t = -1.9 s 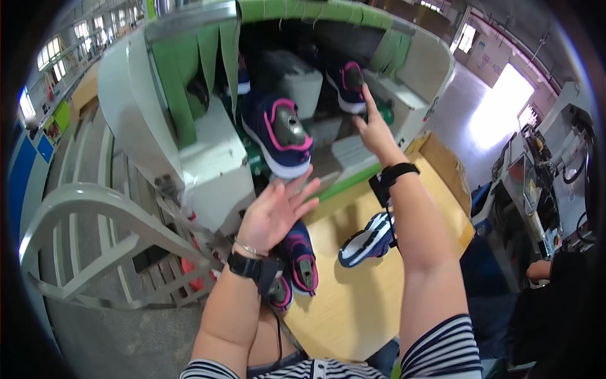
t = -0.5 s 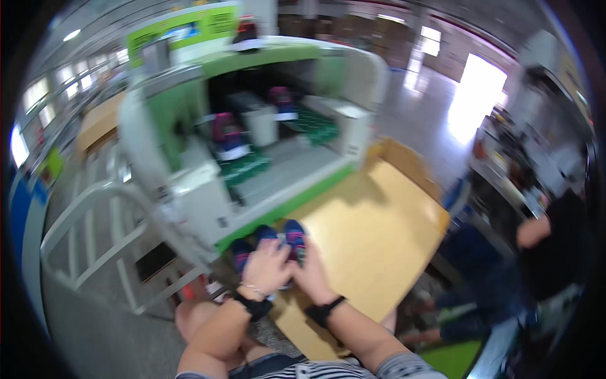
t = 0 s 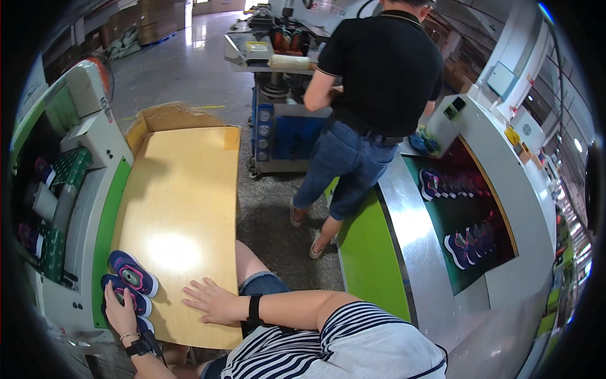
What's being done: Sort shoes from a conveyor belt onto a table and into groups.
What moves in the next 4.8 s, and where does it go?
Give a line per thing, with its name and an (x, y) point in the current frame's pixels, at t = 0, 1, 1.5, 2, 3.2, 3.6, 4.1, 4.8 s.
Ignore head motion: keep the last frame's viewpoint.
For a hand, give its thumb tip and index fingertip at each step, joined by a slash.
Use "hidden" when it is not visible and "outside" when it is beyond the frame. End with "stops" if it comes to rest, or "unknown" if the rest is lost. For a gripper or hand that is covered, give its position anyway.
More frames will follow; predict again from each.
left hand: (123, 292)/(108, 283) (117, 293)/(105, 285) (117, 294)/(104, 286) (117, 294)/(104, 285) (116, 294)/(103, 285) (116, 294)/(104, 286) (123, 298)/(107, 290) (113, 302)/(98, 293)

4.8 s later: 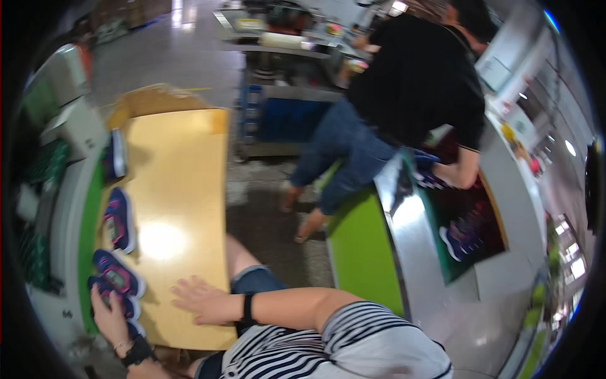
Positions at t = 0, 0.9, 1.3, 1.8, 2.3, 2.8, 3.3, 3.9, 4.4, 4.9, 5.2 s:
navy and pink sneaker: (118, 274) (113, 271) (106, 275) stops
navy and pink sneaker: (116, 298) (79, 302) stops
navy and pink sneaker: (119, 221) (119, 221) (121, 242) (121, 242) (121, 242) (122, 238) (24, 160) hidden hidden hidden hidden
navy and pink sneaker: (115, 155) (115, 155) (115, 155) (146, 172) (137, 233) hidden hidden hidden hidden hidden hidden
navy and pink sneaker: hidden hidden hidden hidden (116, 169) (116, 169) (116, 169) (127, 173) (138, 255) (43, 280) (38, 262)
left hand: (109, 296)/(93, 286) (125, 273)/(109, 257) (132, 279)/(113, 262) (131, 277)/(115, 261) (115, 271)/(111, 255) (49, 270)/(49, 248) (62, 273)/(63, 250) (68, 273)/(69, 251) (79, 270)/(83, 250) (64, 292)/(78, 253) (52, 277)/(54, 251)
right hand: (199, 325)/(175, 301) (133, 221)/(130, 188) (114, 187)/(112, 169) (163, 180)/(158, 152) (175, 241)/(177, 206) (140, 248)/(137, 219) (45, 138)/(47, 110) (171, 175)/(154, 143) (188, 252)/(191, 225) (134, 261)/(140, 232) (138, 264)/(137, 239)

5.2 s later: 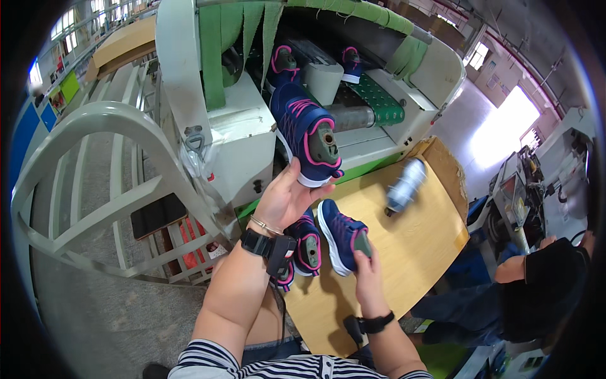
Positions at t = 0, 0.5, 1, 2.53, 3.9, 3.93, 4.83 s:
navy and pink sneaker: (344, 237) (386, 89) (326, 54) (326, 54) (326, 54) (326, 54) hidden
navy and pink sneaker: (305, 243) (305, 243) (305, 243) (330, 242) (366, 68) stops
navy and pink sneaker: (306, 133) (307, 119) (257, 58) stops
navy and pink sneaker: (405, 186) (405, 186) (350, 219) (302, 151) (283, 117) (283, 118) (288, 81)
navy and pink sneaker: hidden hidden hidden hidden (328, 215) (329, 216) (316, 244)
left hand: (290, 154)/(320, 151) (295, 151)/(318, 150) (286, 159)/(310, 144) (300, 176)/(327, 166) (292, 168)/(307, 154) (293, 168)/(308, 155) (305, 174)/(317, 164)
right hand: (352, 254)/(364, 237) (395, 109)/(408, 86) (359, 193)/(354, 208) (343, 243)/(357, 225) (317, 235)/(321, 211) (319, 239)/(325, 215) (318, 267)/(330, 239)

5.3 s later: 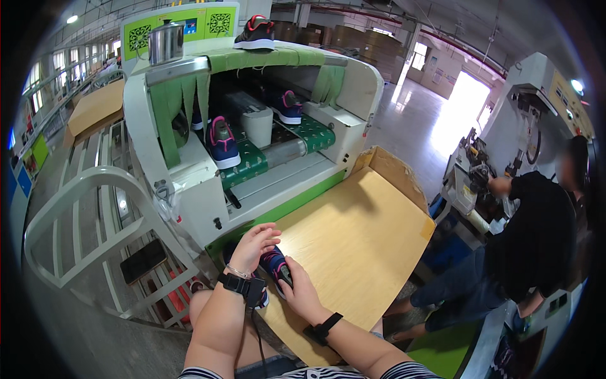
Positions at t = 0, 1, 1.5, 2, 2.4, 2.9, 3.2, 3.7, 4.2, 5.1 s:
navy and pink sneaker: (276, 267) (272, 262) (270, 260) (273, 272) (273, 272) (273, 272) (274, 274) (308, 186) (282, 119) (224, 136)
navy and pink sneaker: hidden (351, 200) (351, 200) (327, 226) (340, 253) (304, 258) (247, 198) (238, 171) (226, 153) (196, 135)
left hand: (270, 230)/(274, 225) (266, 231)/(271, 227) (267, 230)/(272, 226) (271, 228)/(276, 225) (269, 224)/(280, 231) (283, 249)/(320, 251) (245, 208)/(276, 195) (239, 191)/(254, 177) (248, 188)/(264, 179) (330, 248)/(338, 242)

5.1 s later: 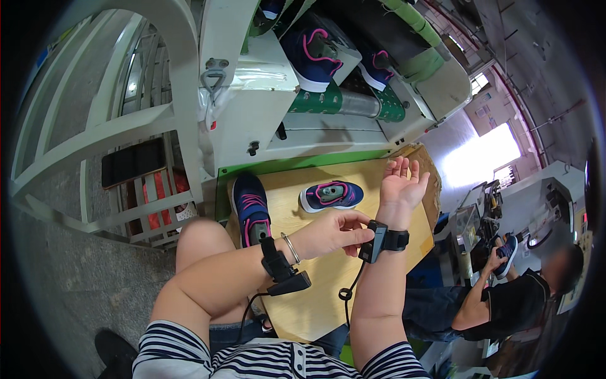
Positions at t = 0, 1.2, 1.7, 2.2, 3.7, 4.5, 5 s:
navy and pink sneaker: (331, 196) (331, 196) (331, 196) (331, 196) (331, 196) (331, 196) (296, 236)
navy and pink sneaker: hidden hidden (405, 165) (405, 165) (400, 216) (352, 258) (314, 152)
left hand: (370, 234)/(374, 228) (367, 250)/(374, 234) (366, 255)/(371, 241) (365, 260)/(371, 242) (296, 160)/(302, 155) (299, 165)/(308, 167) (280, 150)/(328, 170)
right hand: (430, 173)/(415, 162) (413, 182)/(402, 175) (407, 188)/(398, 181) (406, 191)/(397, 184) (386, 224)/(400, 224) (351, 262)/(367, 248) (264, 259)/(285, 219)

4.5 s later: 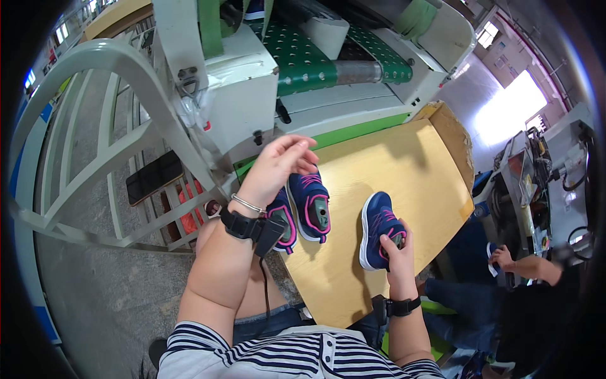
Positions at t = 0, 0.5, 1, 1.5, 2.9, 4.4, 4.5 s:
navy and pink sneaker: (280, 220) (280, 220) (280, 220) (280, 220) (324, 203) (288, 60) (281, 58)
navy and pink sneaker: (309, 202) (316, 215) (328, 241) (406, 44) (369, 16) stops
navy and pink sneaker: (381, 230) (307, 125) (316, 76) (305, 57) (281, 11) stops
navy and pink sneaker: hidden (371, 178) (371, 178) (371, 178) (397, 230) (377, 41) (377, 41)
navy and pink sneaker: hidden hidden (552, 209) (552, 209) (552, 209) (552, 209) (441, 125)
left hand: (303, 143)/(314, 143) (262, 131)/(325, 141) (313, 97)/(332, 87) (296, 93)/(318, 84) (336, 231)/(330, 194) (313, 59)/(278, 23) (307, 56)/(273, 21)
right hand: (382, 235)/(398, 218) (287, 242)/(302, 199) (339, 262)/(359, 212) (409, 60)/(428, 42) (375, 250)/(404, 235) (365, 95)/(396, 84) (373, 142)/(398, 121)

